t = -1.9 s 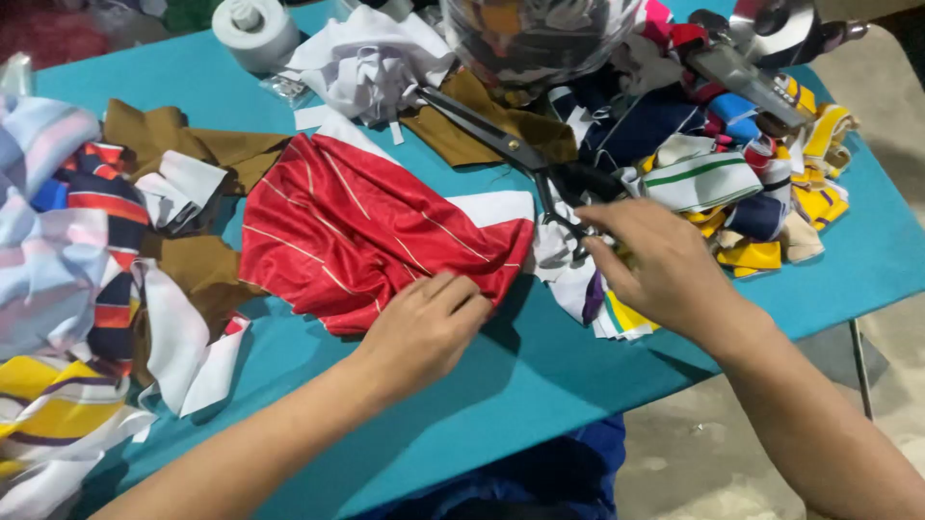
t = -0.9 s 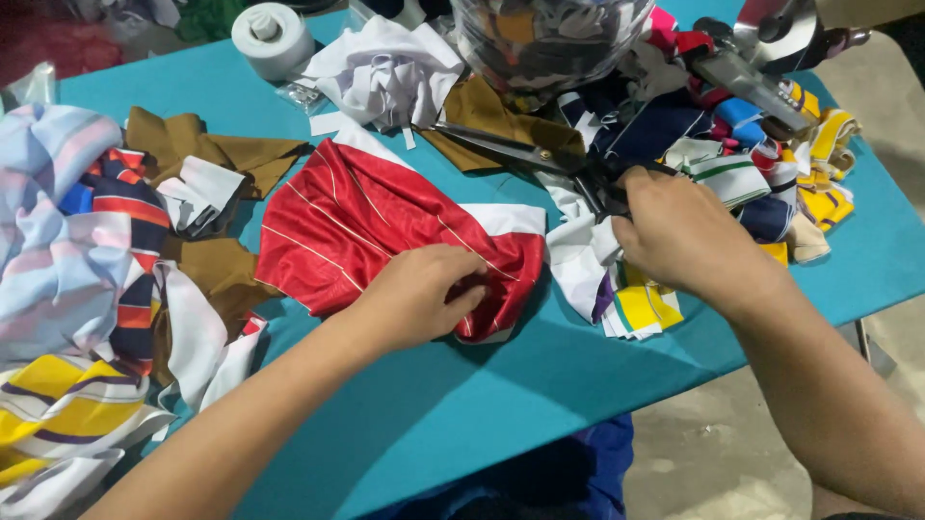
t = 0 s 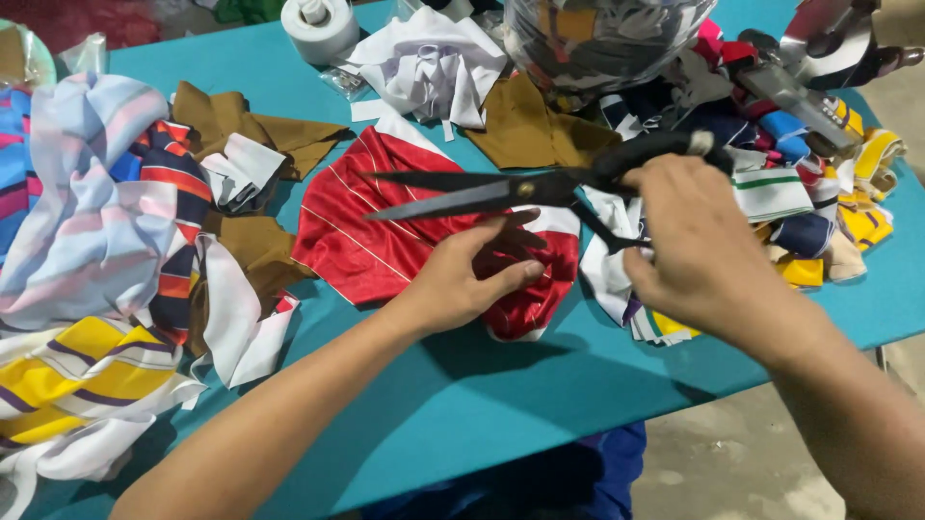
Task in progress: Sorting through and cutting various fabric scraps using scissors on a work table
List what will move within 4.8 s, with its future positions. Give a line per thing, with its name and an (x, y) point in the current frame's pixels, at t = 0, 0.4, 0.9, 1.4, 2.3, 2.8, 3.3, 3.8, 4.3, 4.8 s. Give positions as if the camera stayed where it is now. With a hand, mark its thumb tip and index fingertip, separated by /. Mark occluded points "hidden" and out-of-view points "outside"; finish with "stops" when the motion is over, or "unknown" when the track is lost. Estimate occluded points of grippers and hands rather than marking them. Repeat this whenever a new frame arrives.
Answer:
large black scissors with white-wrapped handle: (523, 189) (429, 183) (450, 161) (463, 106) (449, 133) (478, 109) (475, 115) (458, 127) (453, 137) (470, 115)
left hand: (537, 267)/(542, 217) (510, 241)/(497, 255) (508, 231)/(510, 240) (494, 231)/(501, 199) (510, 265)/(475, 257) (512, 248)/(514, 208) (481, 223)/(491, 220) (502, 247)/(493, 246) (464, 233)/(467, 192) (464, 223)/(471, 206)
right hand: (633, 246)/(625, 182) (528, 260)/(521, 187) (509, 257)/(530, 230) (498, 217)/(509, 177) (514, 225)/(501, 193) (510, 219)/(518, 185) (510, 208)/(506, 192) (505, 213)/(511, 187) (498, 235)/(507, 194) (512, 226)/(510, 189)

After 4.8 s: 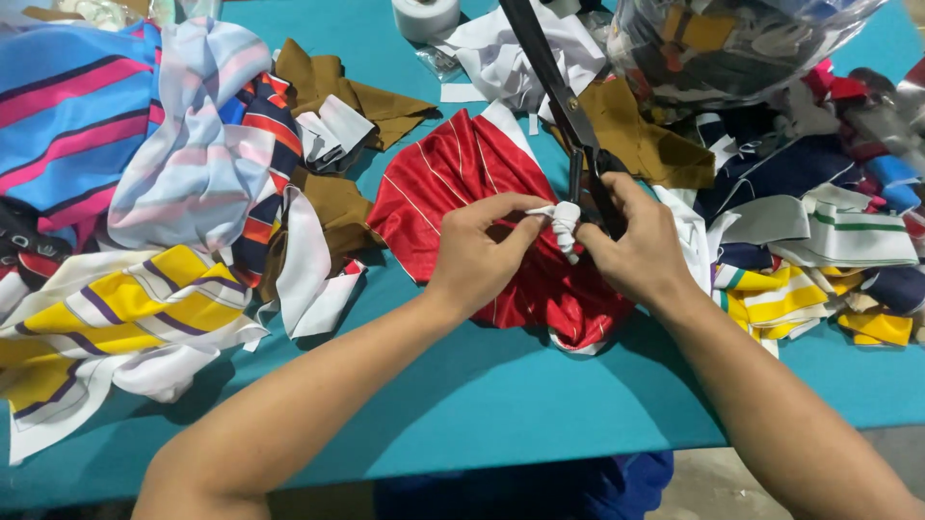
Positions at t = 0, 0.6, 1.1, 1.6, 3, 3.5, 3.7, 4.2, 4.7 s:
large black scissors with white-wrapped handle: (569, 110) (556, 112) (569, 96) (569, 103) (610, 103) (581, 147) (581, 142) (662, 115) (575, 166)
red fabric scrap with thin white stripes: (480, 188) (480, 188) (480, 188) (480, 188) (503, 191) (502, 170) (500, 171) (510, 176) (497, 190)
left hand: (541, 217)/(553, 201) (565, 236)/(559, 212) (550, 222)/(552, 208) (575, 252)/(586, 258) (423, 107)/(408, 54) (403, 133)/(396, 165) (450, 205)/(424, 149) (442, 224)/(437, 185) (407, 227)/(412, 226)
right hand: (582, 229)/(587, 192) (578, 222)/(628, 164) (561, 209)/(584, 126) (569, 218)/(551, 169) (590, 199)/(629, 129) (623, 234)/(619, 159) (623, 224)/(622, 158) (616, 204)/(663, 145) (628, 245)/(614, 164)

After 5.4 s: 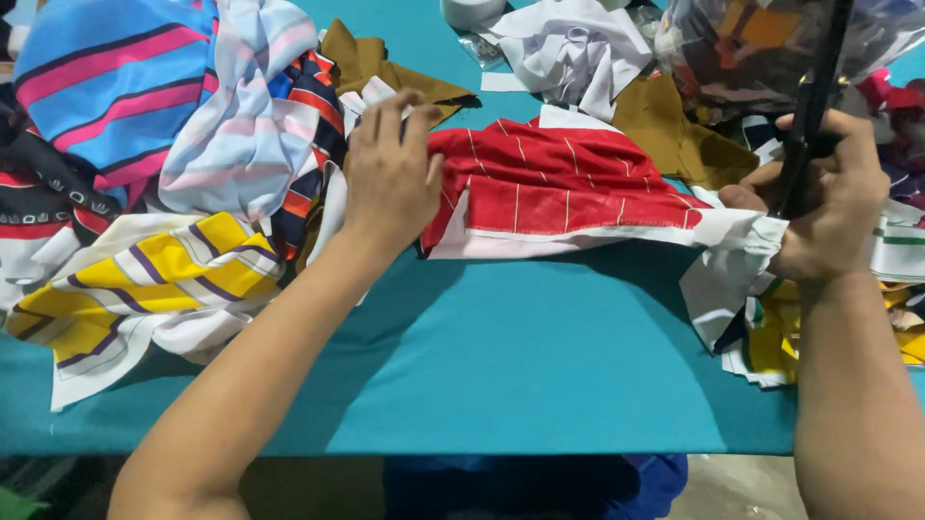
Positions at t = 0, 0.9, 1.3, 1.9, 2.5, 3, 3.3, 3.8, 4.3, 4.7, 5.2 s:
large black scissors with white-wrapped handle: (814, 95) (744, 108) (703, 115) (778, 97) (649, 127) (674, 104) (637, 130) (659, 109) (644, 130) (666, 109) (671, 109)
red fabric scrap with thin white stripes: (549, 185) (562, 192) (563, 265) (564, 258) (538, 245) (549, 202) (539, 204) (548, 175) (551, 170) (552, 146) (550, 153)
left hand: (439, 152)/(433, 113) (494, 228)/(488, 230) (499, 333)/(495, 335) (571, 89)/(580, 92) (464, 120)/(453, 105) (476, 95)/(476, 98) (443, 129)/(451, 94) (498, 171)/(476, 116) (480, 219)/(461, 225) (522, 244)/(512, 157) (517, 232)/(489, 141)
right hand: (725, 187)/(788, 126) (677, 200)/(736, 137) (652, 220)/(705, 138) (698, 172)/(776, 123) (621, 239)/(670, 151) (668, 185)/(716, 127) (640, 222)/(666, 150) (643, 200)/(691, 129) (648, 214)/(684, 157) (650, 198)/(699, 139) (652, 190)/(708, 135)

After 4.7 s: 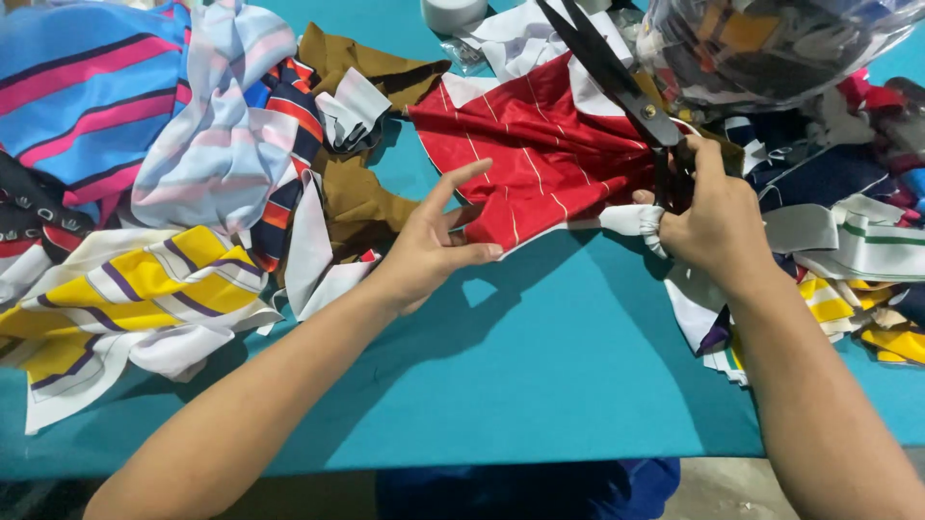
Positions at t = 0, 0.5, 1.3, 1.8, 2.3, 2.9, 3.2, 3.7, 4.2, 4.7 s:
large black scissors with white-wrapped handle: (649, 113) (653, 113) (665, 107) (695, 94) (575, 156) (556, 236) (534, 242) (525, 231) (515, 229) (514, 231)
red fabric scrap with thin white stripes: (535, 152) (534, 159) (545, 155) (557, 147) (583, 142) (533, 137) stops
left hand: (505, 253)/(494, 165) (501, 241)/(471, 149) (549, 222)/(560, 229) (530, 188)/(551, 169) (485, 146)/(492, 115) (424, 105)/(406, 65) (433, 112)/(413, 66) (448, 133)/(423, 66) (456, 140)/(440, 72) (463, 156)/(445, 76)
right hand: (635, 202)/(682, 141) (637, 194)/(690, 139) (652, 192)/(700, 143) (656, 183)/(714, 139) (610, 233)/(570, 195) (646, 286)/(558, 260) (610, 300)/(531, 269) (585, 293)/(523, 264) (558, 297)/(515, 264) (547, 304)/(510, 268)

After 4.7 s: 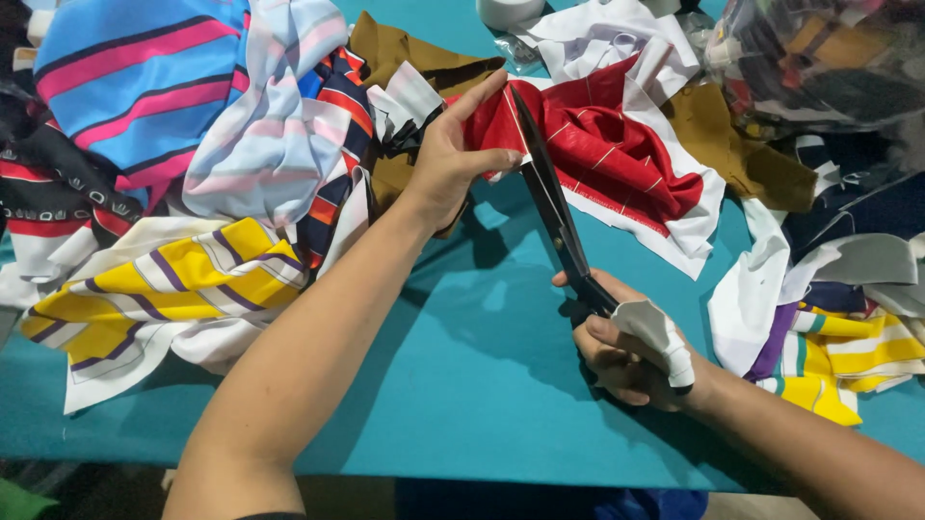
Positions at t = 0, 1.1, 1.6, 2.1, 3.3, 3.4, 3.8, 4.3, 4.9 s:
right hand: (597, 321)/(555, 278) (611, 338)/(562, 279) (590, 327)/(556, 286) (575, 329)/(553, 287) (575, 335)/(552, 285) (572, 338)/(552, 290) (578, 331)/(555, 291) (574, 339)/(554, 291) (611, 313)/(561, 284)

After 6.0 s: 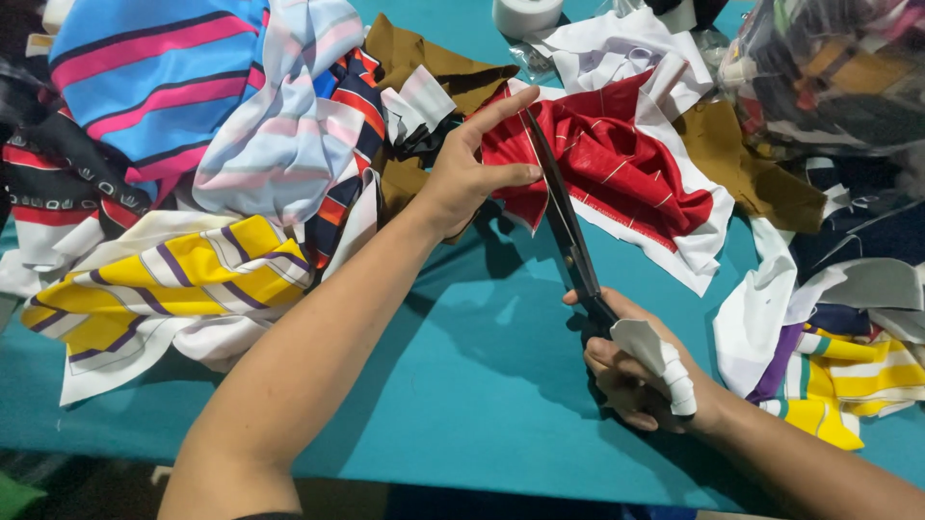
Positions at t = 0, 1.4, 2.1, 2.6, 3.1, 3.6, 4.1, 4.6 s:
right hand: (613, 336)/(569, 295) (583, 346)/(563, 302) (579, 361)/(564, 301) (589, 349)/(564, 300) (579, 347)/(558, 300) (589, 352)/(564, 302) (580, 353)/(563, 299) (595, 345)/(564, 303)

